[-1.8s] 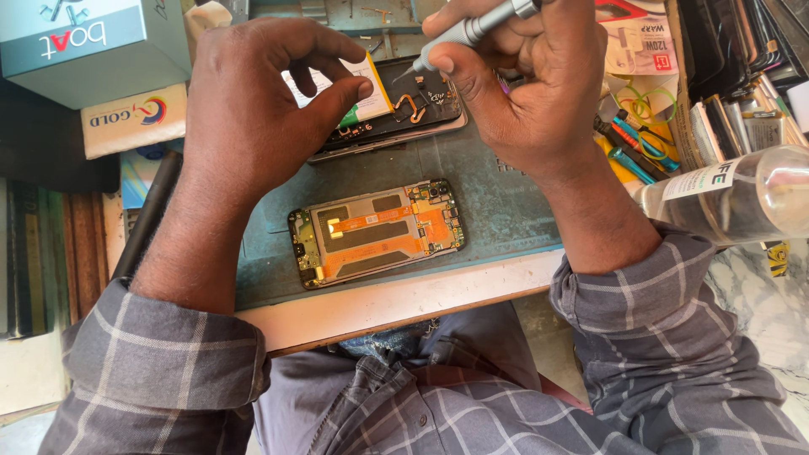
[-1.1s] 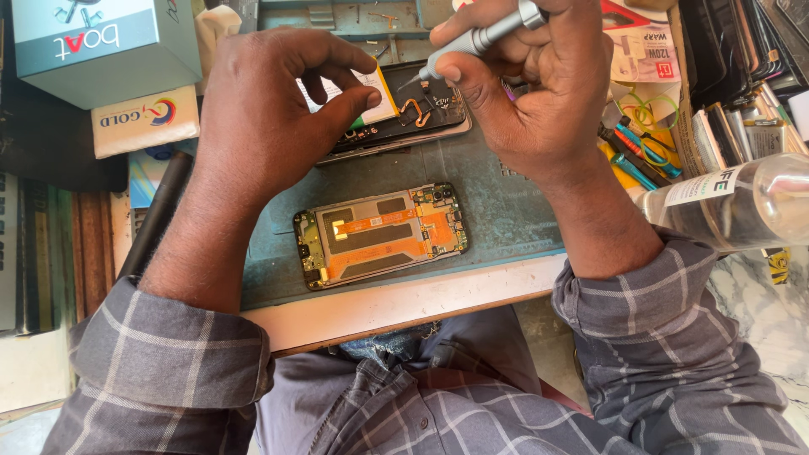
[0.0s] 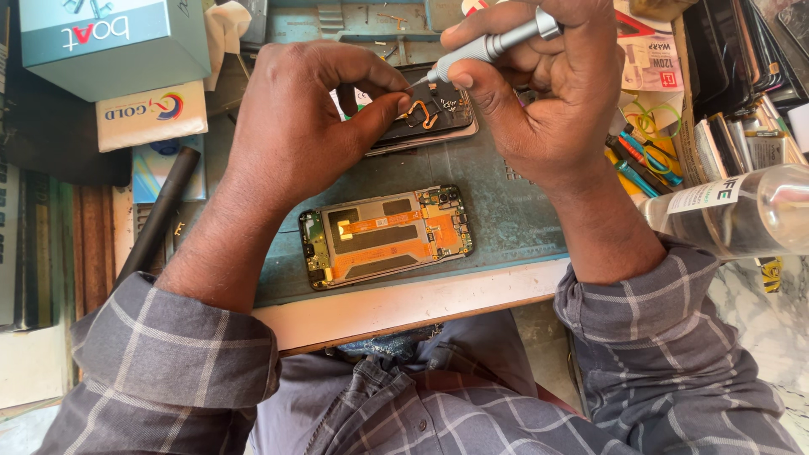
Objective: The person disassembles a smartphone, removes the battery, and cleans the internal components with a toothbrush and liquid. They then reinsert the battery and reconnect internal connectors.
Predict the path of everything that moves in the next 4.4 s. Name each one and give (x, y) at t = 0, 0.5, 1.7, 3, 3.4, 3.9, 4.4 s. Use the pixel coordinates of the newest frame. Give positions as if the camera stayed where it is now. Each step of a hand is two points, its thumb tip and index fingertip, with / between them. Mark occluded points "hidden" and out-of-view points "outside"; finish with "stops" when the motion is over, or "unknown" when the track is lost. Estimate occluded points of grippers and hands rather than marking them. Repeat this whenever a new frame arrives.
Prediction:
silver precision screwdriver: (488, 47) (488, 48) (506, 29) (541, 23) (558, 136) (505, 172) (496, 179)
left hand: (401, 99)/(400, 89) (399, 101)/(400, 90) (407, 90)/(412, 97) (414, 158)/(419, 120) (387, 184)/(374, 162) (377, 193)/(364, 172) (378, 192)/(364, 171)
right hand: (460, 71)/outside (463, 70)/outside (488, 52)/outside (516, 41)/outside (527, 149)/(574, 72) (475, 190)/(487, 141) (470, 210)/(479, 154)

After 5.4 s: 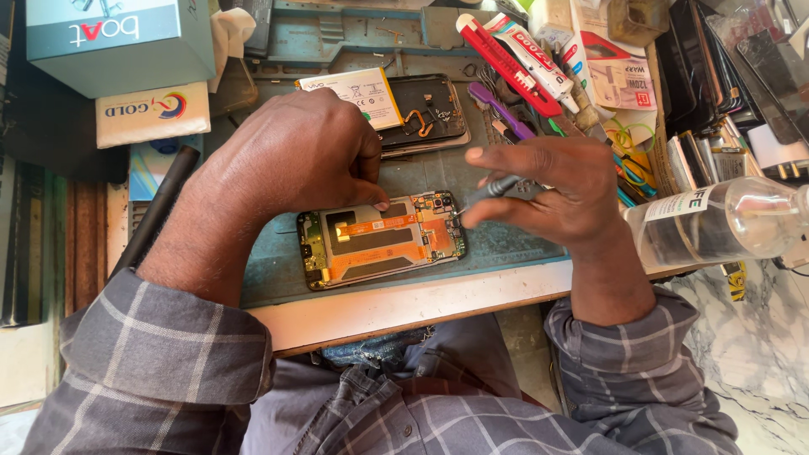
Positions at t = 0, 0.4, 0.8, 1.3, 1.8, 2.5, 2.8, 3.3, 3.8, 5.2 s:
silver precision screwdriver: (493, 188) (487, 189) (489, 185) (488, 187) (486, 192) (496, 177) (494, 186) (506, 192) (519, 194) (519, 194)
opened smartphone body with circuit boards: (382, 240) (381, 239) (380, 239) (380, 241) (378, 240) (379, 240) (380, 239) (381, 201) (341, 14) outside
white phone battery with green tab: (354, 99) (354, 99) (354, 99) (354, 99) (354, 99) (354, 99) (354, 99) (354, 99) (354, 99) outside
left hand: (371, 201)/(357, 182) (369, 201)/(355, 182) (371, 201)/(355, 183) (371, 203)/(356, 184) (370, 202)/(356, 183) (376, 203)/(371, 184) (372, 199)/(364, 187) (377, 174)/(376, 158) outside outside
right hand: (470, 222)/(475, 152) (477, 215)/(468, 157) (462, 208)/(462, 145) (473, 209)/(471, 133) (471, 227)/(467, 157) (477, 181)/(464, 152) (474, 189)/(460, 165) (480, 148)/(473, 133) (435, 119)/(426, 79) outside

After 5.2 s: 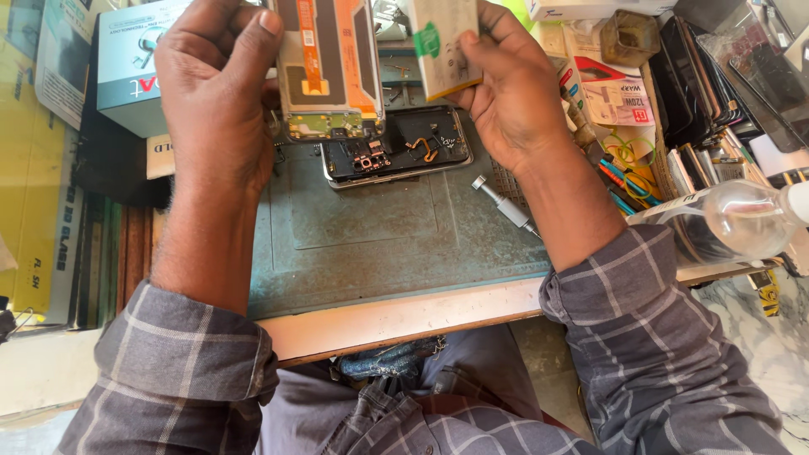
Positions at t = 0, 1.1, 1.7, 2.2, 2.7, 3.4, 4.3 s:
opened smartphone body with circuit boards: (326, 44) (366, 73) (363, 69) (371, 71) (380, 73) (375, 74) (376, 85)
white phone battery with green tab: (444, 38) (438, 56) (437, 61) (395, 92) (390, 99) (386, 99) (386, 114)
left hand: (269, 20)/outside (327, 72)/(314, 5) (325, 76)/(306, 2) (340, 82)/(312, 1) (350, 88)/(320, 6) (361, 84)/outside (376, 101)/(367, 48)
right hand: (471, 32)/(453, 3) (440, 51)/(444, 16) (457, 42)/(455, 23) (415, 82)/(415, 53) (406, 90)/(410, 52) (415, 81)/(423, 57) (407, 88)/(400, 92)

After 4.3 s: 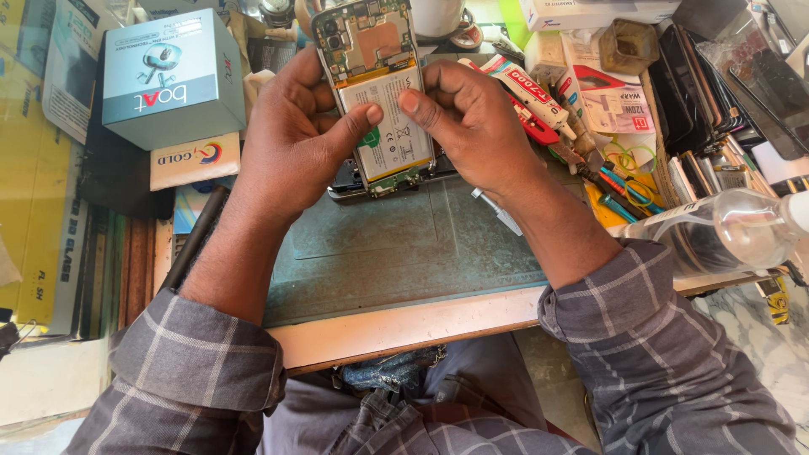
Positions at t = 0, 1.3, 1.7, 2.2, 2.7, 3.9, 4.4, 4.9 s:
silver precision screwdriver: (502, 214) (502, 214) (502, 214) (502, 214) (502, 214) (557, 123) (523, 227) (511, 222)
opened smartphone body with circuit boards: (375, 96) (385, 255) (383, 259) stops
white phone battery with green tab: (386, 124) (402, 254) (399, 257) (401, 253) (396, 255) stops
left hand: (375, 111)/(366, 61) (331, 84)/(332, 62) (395, 145)/(367, 104) (402, 240)/(393, 180) (407, 258)/(389, 219) (410, 261)/(392, 219) stops
right hand: (405, 98)/(399, 102) (394, 244)/(380, 228) (385, 225)/(371, 220) (414, 200)/(405, 205) (443, 160)/(441, 162) (578, 108)/(563, 97) (496, 242)/(515, 215) (484, 235)/(498, 218)

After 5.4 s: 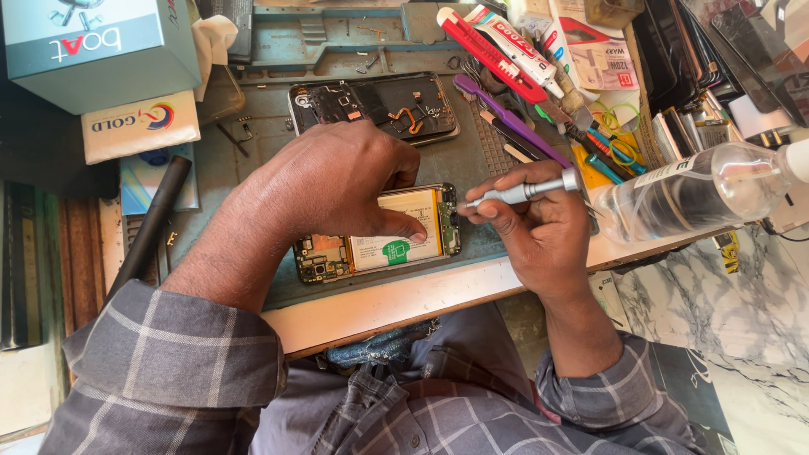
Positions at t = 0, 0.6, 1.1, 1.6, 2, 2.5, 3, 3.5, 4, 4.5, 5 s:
silver precision screwdriver: (522, 192) (527, 193) (530, 190) (542, 191) (523, 197) (517, 202) (526, 200) (534, 187) (513, 188) (542, 185) (506, 165)
left hand: (412, 239)/(389, 190) (412, 239)/(388, 191) (413, 239)/(389, 191) (420, 237)/(395, 191) (421, 238)/(396, 189) (420, 238)/(396, 190) (421, 235)/(399, 188) (413, 233)/(391, 189) (408, 229)/(396, 187) (407, 230)/(398, 188) (411, 271)/(396, 183)
right hand: (487, 204)/(501, 185) (490, 205)/(507, 186) (498, 201)/(512, 183) (511, 198)/(520, 183) (484, 211)/(494, 197) (476, 220)/(490, 204) (489, 214)/(500, 201) (496, 196)/(511, 180) (478, 200)/(486, 181) (506, 188)/(508, 181) (503, 164)/(533, 150)

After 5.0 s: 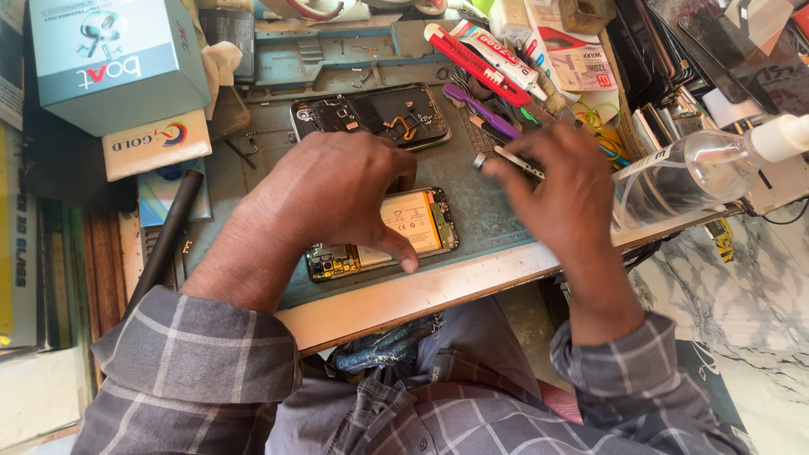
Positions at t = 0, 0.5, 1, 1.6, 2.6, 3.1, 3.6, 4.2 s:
opened smartphone body with circuit boards: (382, 235) (381, 235) (371, 230) (365, 264) (363, 273) stops
white phone battery with green tab: (397, 230) (400, 231) (386, 229) (372, 265) (366, 274) stops
purple toothbrush: (497, 121) (493, 118) (513, 142) (485, 234) (458, 248) (455, 263) (453, 271) (469, 251)
left hand: (407, 268)/(390, 188) (402, 268)/(404, 187) (407, 204)/(411, 188) (414, 254)/(385, 233) (406, 272)/(381, 239) (407, 271)/(384, 241) stops
right hand: (487, 166)/(513, 152) (508, 132)/(502, 104) (511, 146)/(516, 127) (491, 236)/(491, 223) (475, 257)/(472, 267) (475, 266)/(462, 275) (466, 286)/(451, 282) (476, 268)/(457, 267)

